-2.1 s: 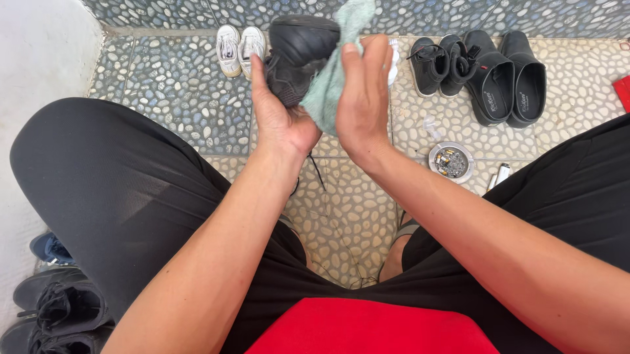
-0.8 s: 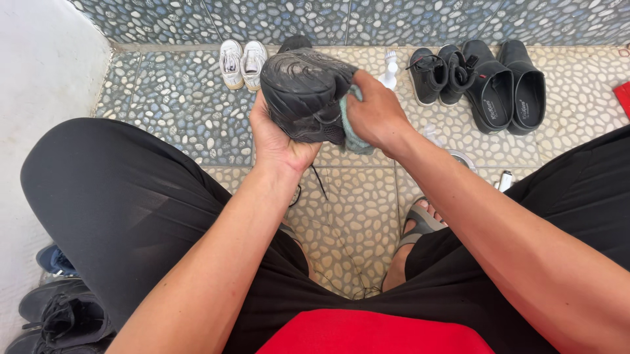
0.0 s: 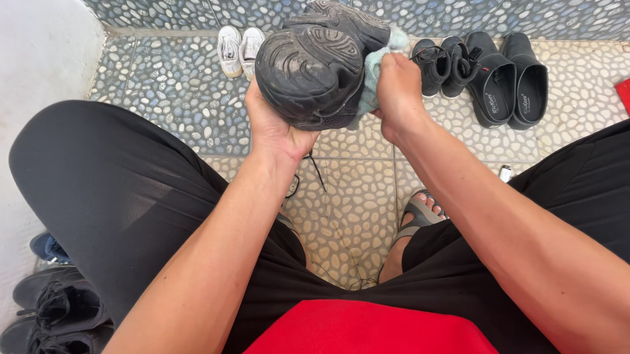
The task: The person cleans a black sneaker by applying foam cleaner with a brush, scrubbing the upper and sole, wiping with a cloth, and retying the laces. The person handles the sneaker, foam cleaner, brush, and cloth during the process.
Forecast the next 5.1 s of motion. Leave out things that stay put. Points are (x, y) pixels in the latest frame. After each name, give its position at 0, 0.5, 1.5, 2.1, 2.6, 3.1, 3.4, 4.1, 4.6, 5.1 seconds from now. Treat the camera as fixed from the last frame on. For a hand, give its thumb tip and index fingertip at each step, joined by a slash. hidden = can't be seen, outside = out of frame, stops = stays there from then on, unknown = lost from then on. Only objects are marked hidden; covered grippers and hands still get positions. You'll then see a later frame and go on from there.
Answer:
black sneaker: (317, 67) (272, 62) (318, 90) (337, 133) (334, 134) (332, 127) (345, 124) (342, 172) stops
light green cloth: (376, 71) (357, 100) (357, 48) (343, 83) (377, 141) (390, 125) (396, 124) stops
black shoelace: (307, 172) (307, 172) (307, 172) (307, 172) (307, 172) (307, 172) (307, 172) (291, 103) (283, 87) hidden
left hand: (269, 62)/(305, 52) (227, 48)/(261, 39) (338, 127)/(328, 108) (351, 188)/(347, 170) (343, 181)/(343, 174) (344, 165)/(343, 152) (364, 137)/(354, 145) (277, 145)/(269, 143) (306, 61)/(294, 58) unknown
right hand: (386, 60)/(370, 62) (364, 46)/(350, 64) (351, 64)/(359, 37) (352, 89)/(348, 74) (373, 108)/(380, 115) (395, 122)/(406, 118) (390, 126)/(399, 132) (347, 156)/(359, 146) (356, 184)/(369, 185) (368, 16)/(363, 27)

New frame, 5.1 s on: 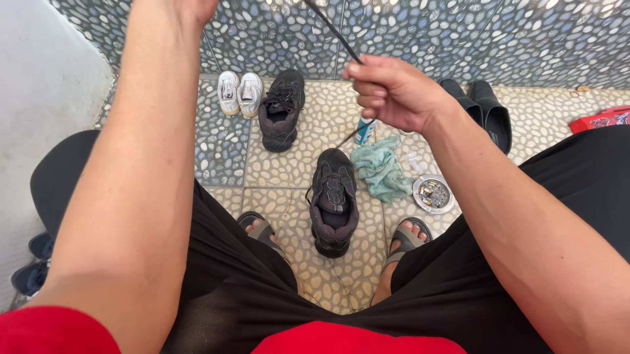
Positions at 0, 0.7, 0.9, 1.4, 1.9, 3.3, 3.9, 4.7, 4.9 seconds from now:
black shoelace: (346, 49) (360, 140) (344, 114) (325, 118) (329, 109) stops
right hand: (352, 74)/(348, 82) (382, 96)/(380, 98) (431, 96)/(432, 97) (342, 89)/(331, 110) (346, 92)/(327, 104) (357, 162)/(357, 164) (356, 163)/(355, 165) (346, 166)/(353, 163) (343, 172)/(355, 158)

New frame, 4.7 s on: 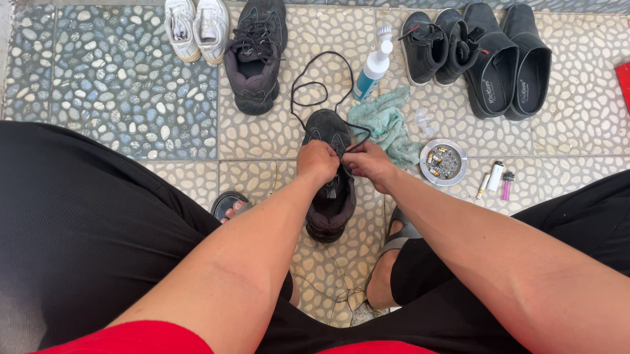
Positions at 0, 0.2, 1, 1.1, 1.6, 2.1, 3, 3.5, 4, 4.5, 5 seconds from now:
black shoelace: (323, 92) (323, 91) (319, 95) (322, 92) (324, 90) (323, 87) (323, 95) (324, 97) (326, 102) (323, 108) (325, 112)
left hand: (335, 157)/(333, 156) (331, 159)/(329, 158) (303, 143)/(307, 137) (304, 143)/(305, 135) (306, 150)/(307, 143) (312, 139)/(304, 133) (316, 177)/(299, 167) (308, 167)/(297, 163) (306, 163)/(297, 158) (325, 149)/(323, 154) (329, 155)/(325, 154)
right hand: (342, 158)/(349, 151) (339, 164)/(353, 145) (323, 163)/(324, 157) (322, 164)/(324, 156) (317, 161)/(324, 155) (318, 155)/(321, 153) (321, 160)/(327, 159) (321, 169)/(329, 167) (322, 178)/(331, 179) (344, 154)/(338, 144) (349, 154)/(343, 139)

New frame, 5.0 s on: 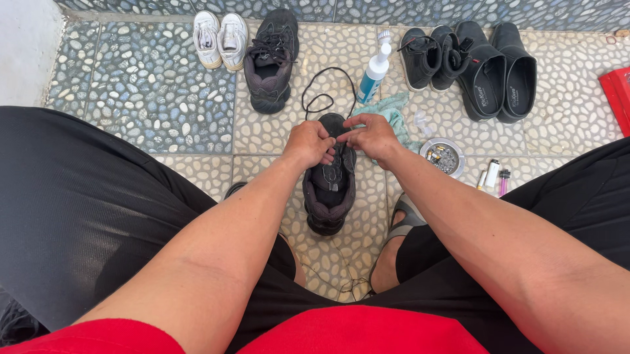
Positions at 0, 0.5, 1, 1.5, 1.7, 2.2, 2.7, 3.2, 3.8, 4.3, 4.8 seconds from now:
black shoelace: (328, 97) (323, 91) (329, 96) (324, 98) (325, 103) (325, 99) (330, 100) (324, 98) (341, 106) (393, 104) (353, 83)
left hand: (333, 139)/(329, 138) (341, 172)/(342, 173) (331, 139)/(331, 141) (331, 126)/(333, 128) (334, 127)/(335, 129) (327, 125)/(331, 132) (333, 122)/(330, 122) (337, 121)/(337, 124) (356, 32)/(357, 36) (415, 46)/(414, 48) (377, 32)/(375, 33)
right hand: (352, 138)/(346, 124) (342, 133)/(342, 106) (346, 119)/(353, 95) (337, 128)/(341, 96) (339, 128)/(339, 99) (339, 123)/(343, 102) (314, 193)/(326, 156) (302, 195)/(326, 156) (306, 192)/(328, 159) (372, 111)/(371, 107) (353, 96)/(344, 98)

